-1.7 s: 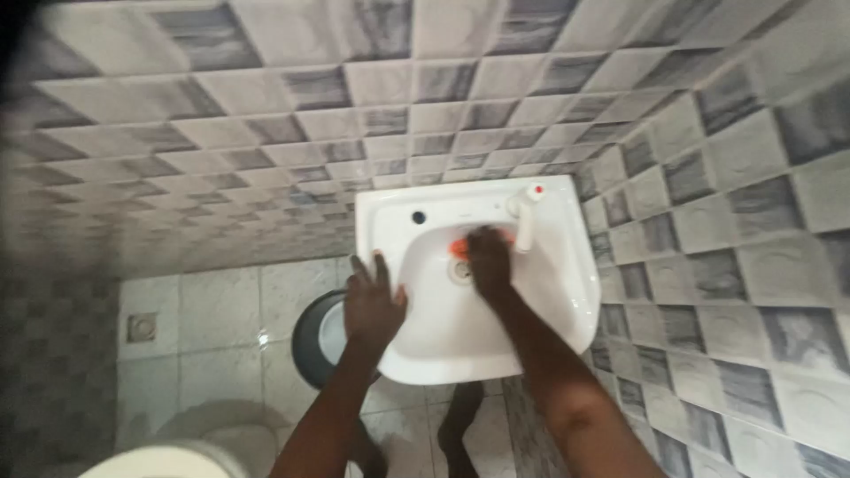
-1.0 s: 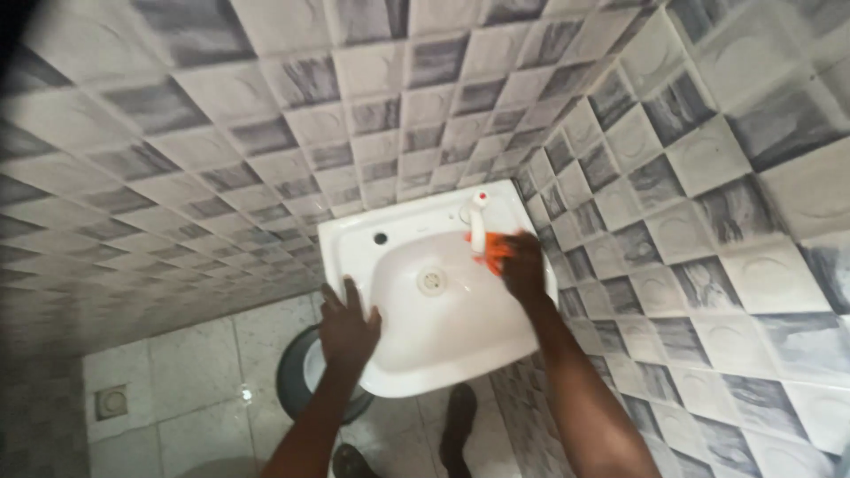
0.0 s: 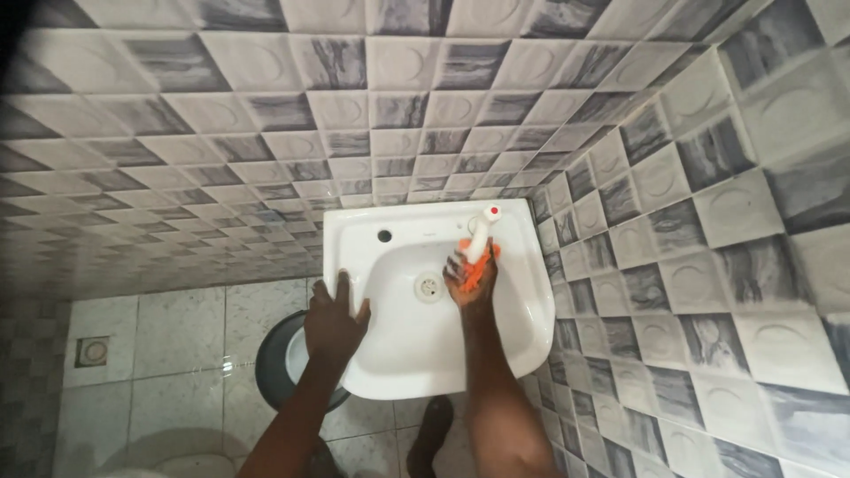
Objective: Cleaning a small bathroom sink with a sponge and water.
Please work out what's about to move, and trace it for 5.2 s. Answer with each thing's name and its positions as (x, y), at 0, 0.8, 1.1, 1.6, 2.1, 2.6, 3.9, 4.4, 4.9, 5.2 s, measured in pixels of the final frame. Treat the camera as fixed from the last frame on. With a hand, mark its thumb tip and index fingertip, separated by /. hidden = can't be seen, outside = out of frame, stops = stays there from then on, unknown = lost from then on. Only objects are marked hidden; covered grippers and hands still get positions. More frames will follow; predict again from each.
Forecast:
orange mesh sponge: (474, 268) (401, 273) (463, 249) (411, 262) (391, 329) (390, 345) (419, 227) (444, 247) (377, 336) (513, 306)
left hand: (368, 305)/(338, 272) (373, 306)/(345, 274) (371, 309)/(342, 276) (366, 311)/(339, 280) (365, 304)/(340, 277) (350, 298)/(321, 276) (359, 277)/(325, 255) (366, 270)/(337, 239) (371, 275)/(340, 244) (377, 286)/(343, 250)
right hand: (474, 246)/(468, 251) (403, 287)/(409, 263) (469, 256)/(482, 245) (426, 260)/(427, 254) (386, 328)/(386, 318) (394, 343)/(394, 333) (379, 252)/(364, 233) (449, 270)/(450, 236) (382, 339)/(378, 334) (513, 307)/(517, 286)

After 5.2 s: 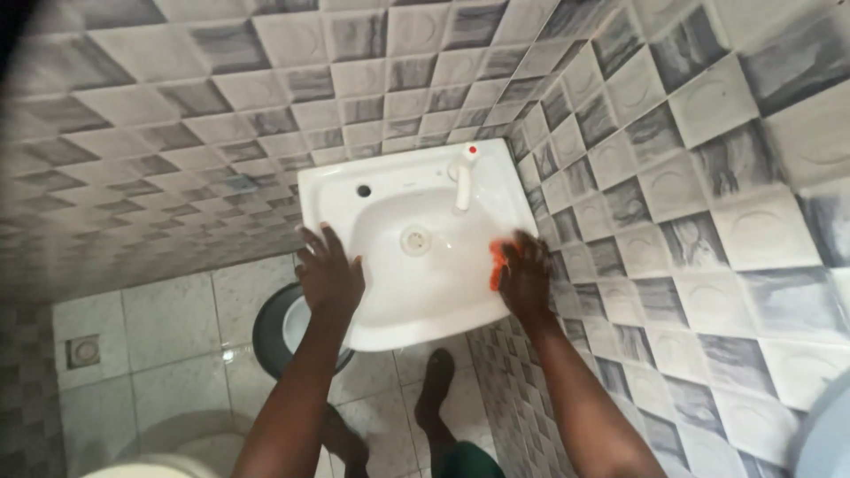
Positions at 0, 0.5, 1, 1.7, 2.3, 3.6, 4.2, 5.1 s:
orange mesh sponge: (502, 266) (490, 218) (461, 238) (399, 287) (448, 241) (445, 254) (385, 244) (477, 287)
left hand: (359, 259)/(319, 225) (356, 264)/(322, 227) (359, 258)/(327, 221) (362, 261)/(326, 223) (367, 258)/(328, 218) (345, 267)/(325, 236) (344, 275)/(329, 240) (339, 287)/(339, 249)
right hand: (502, 266)/(504, 244) (476, 242)/(495, 210) (461, 233)/(468, 229) (401, 292)/(411, 274) (442, 246)/(448, 231) (414, 262)/(407, 260) (389, 258)/(395, 244) (470, 292)/(478, 281)

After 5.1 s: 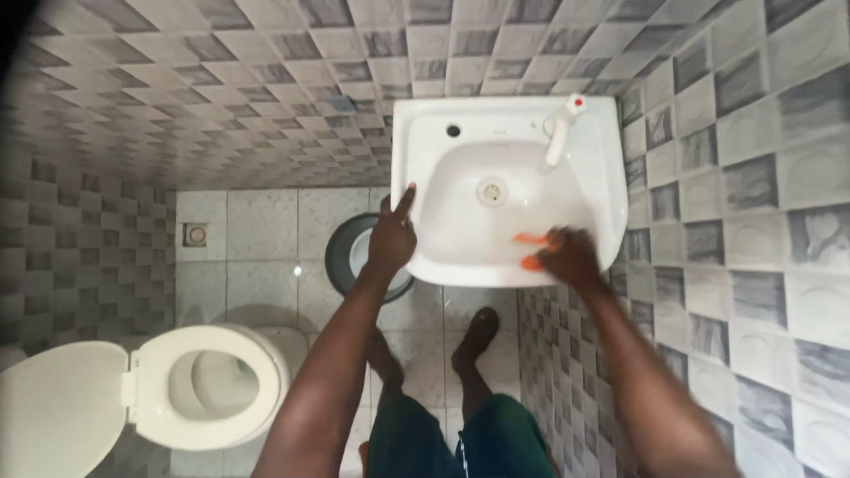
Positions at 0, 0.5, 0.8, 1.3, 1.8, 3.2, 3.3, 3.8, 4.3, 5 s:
orange mesh sponge: (541, 251) (460, 271) (537, 255) (595, 262) (605, 216) (495, 267) (492, 276) (508, 273) (570, 242) (548, 243)
left hand: (406, 220)/(414, 183) (429, 216)/(421, 178) (462, 243)/(460, 225) (505, 257)/(484, 261) (516, 258)/(499, 262) (475, 286)/(472, 242) (478, 275)/(478, 238) (522, 223)/(538, 231) (548, 181)/(582, 186) (504, 207)/(545, 217)
right hand: (532, 254)/(542, 246) (466, 276)/(464, 259) (532, 260)/(537, 266) (581, 291)/(596, 261) (595, 245)/(606, 218) (480, 268)/(497, 257) (479, 263)/(494, 258) (532, 224)/(520, 213) (612, 279)/(537, 222) (534, 242)/(527, 230)

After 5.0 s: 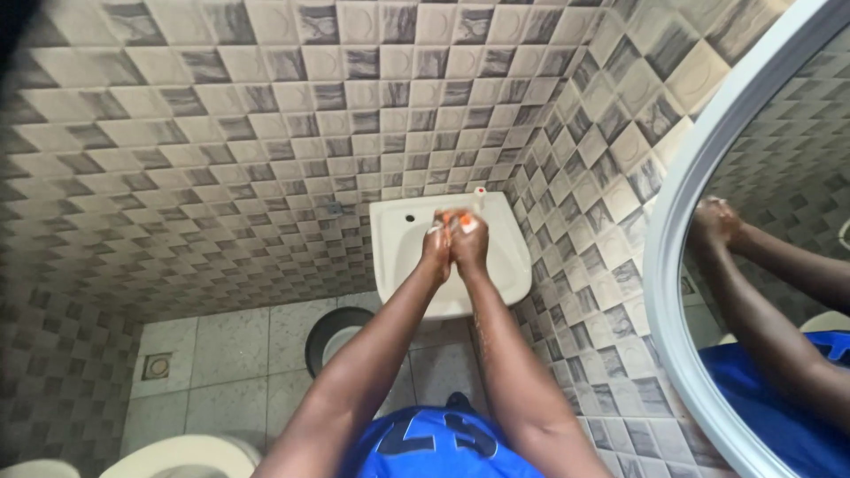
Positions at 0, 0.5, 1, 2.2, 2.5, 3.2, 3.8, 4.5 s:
orange mesh sponge: (464, 220) (474, 234) (473, 222) (415, 251) (427, 230) (397, 205) (387, 210) (414, 197)
left hand: (440, 210)/(462, 215) (451, 237)/(459, 238) (427, 243)/(432, 247) (391, 229)/(368, 223) (393, 231)/(370, 226) (389, 225)/(380, 227) (378, 234)/(378, 234) (383, 221)/(370, 220)
right hand: (454, 213)/(450, 210) (457, 232)/(466, 233) (467, 216)/(467, 217) (407, 264)/(419, 249) (443, 234)/(444, 224) (408, 212)/(408, 201) (391, 220)/(388, 207) (417, 200)/(415, 194)

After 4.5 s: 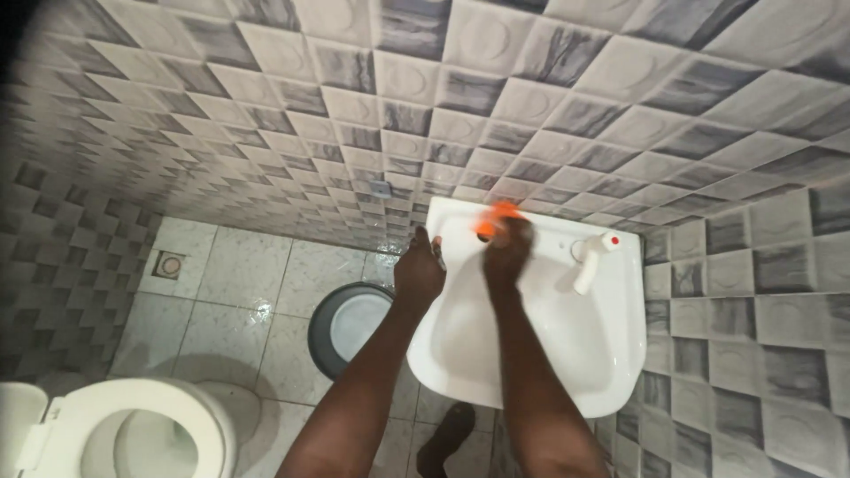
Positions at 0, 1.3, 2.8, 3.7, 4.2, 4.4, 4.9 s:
orange mesh sponge: (497, 220) (435, 351) (467, 272) (432, 337) (554, 292) (545, 324) (466, 305)
left hand: (437, 242)/(418, 229) (423, 294)/(418, 280) (460, 311)/(463, 277) (454, 266)/(469, 249) (452, 274)/(458, 253) (457, 278)/(460, 258) (463, 287)/(468, 253)
right hand: (500, 227)/(499, 215) (431, 364)/(443, 348) (472, 280)/(476, 263) (442, 344)/(441, 309) (556, 294)/(562, 291) (549, 330)/(564, 322) (469, 312)/(464, 299)

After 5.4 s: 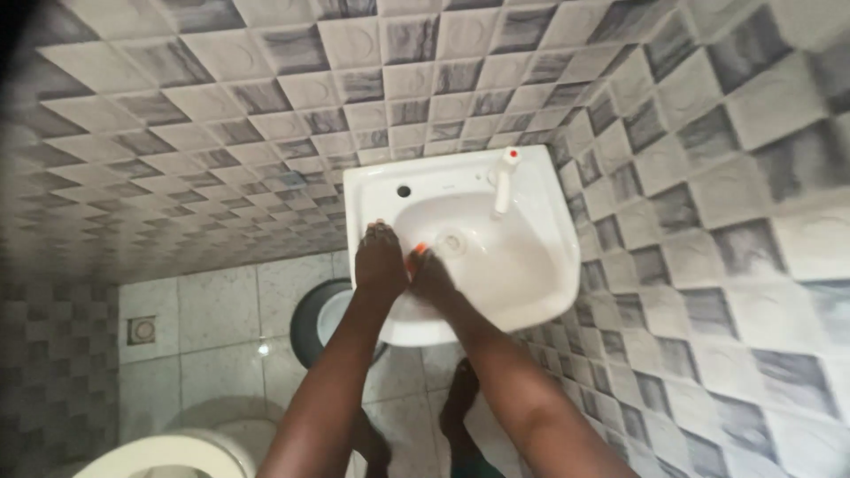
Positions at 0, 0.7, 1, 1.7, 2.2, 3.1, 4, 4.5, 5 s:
orange mesh sponge: (418, 255) (456, 309) (548, 272) (530, 243) (475, 297) (529, 301) (385, 337) (389, 302) (368, 295)
left hand: (397, 261)/(384, 224) (409, 275)/(401, 253) (465, 297)/(458, 289) (480, 279)/(474, 278) (462, 291)/(459, 285) (554, 325)/(529, 303) (395, 346)/(382, 331) (375, 274)/(379, 268) (340, 246)/(331, 230)
right hand: (413, 265)/(420, 251) (401, 315)/(417, 299) (532, 282)/(537, 268) (530, 255)/(537, 237) (455, 328)/(469, 309) (516, 314)/(522, 306) (362, 362)/(365, 352) (405, 280)/(377, 271) (359, 287)/(341, 273)

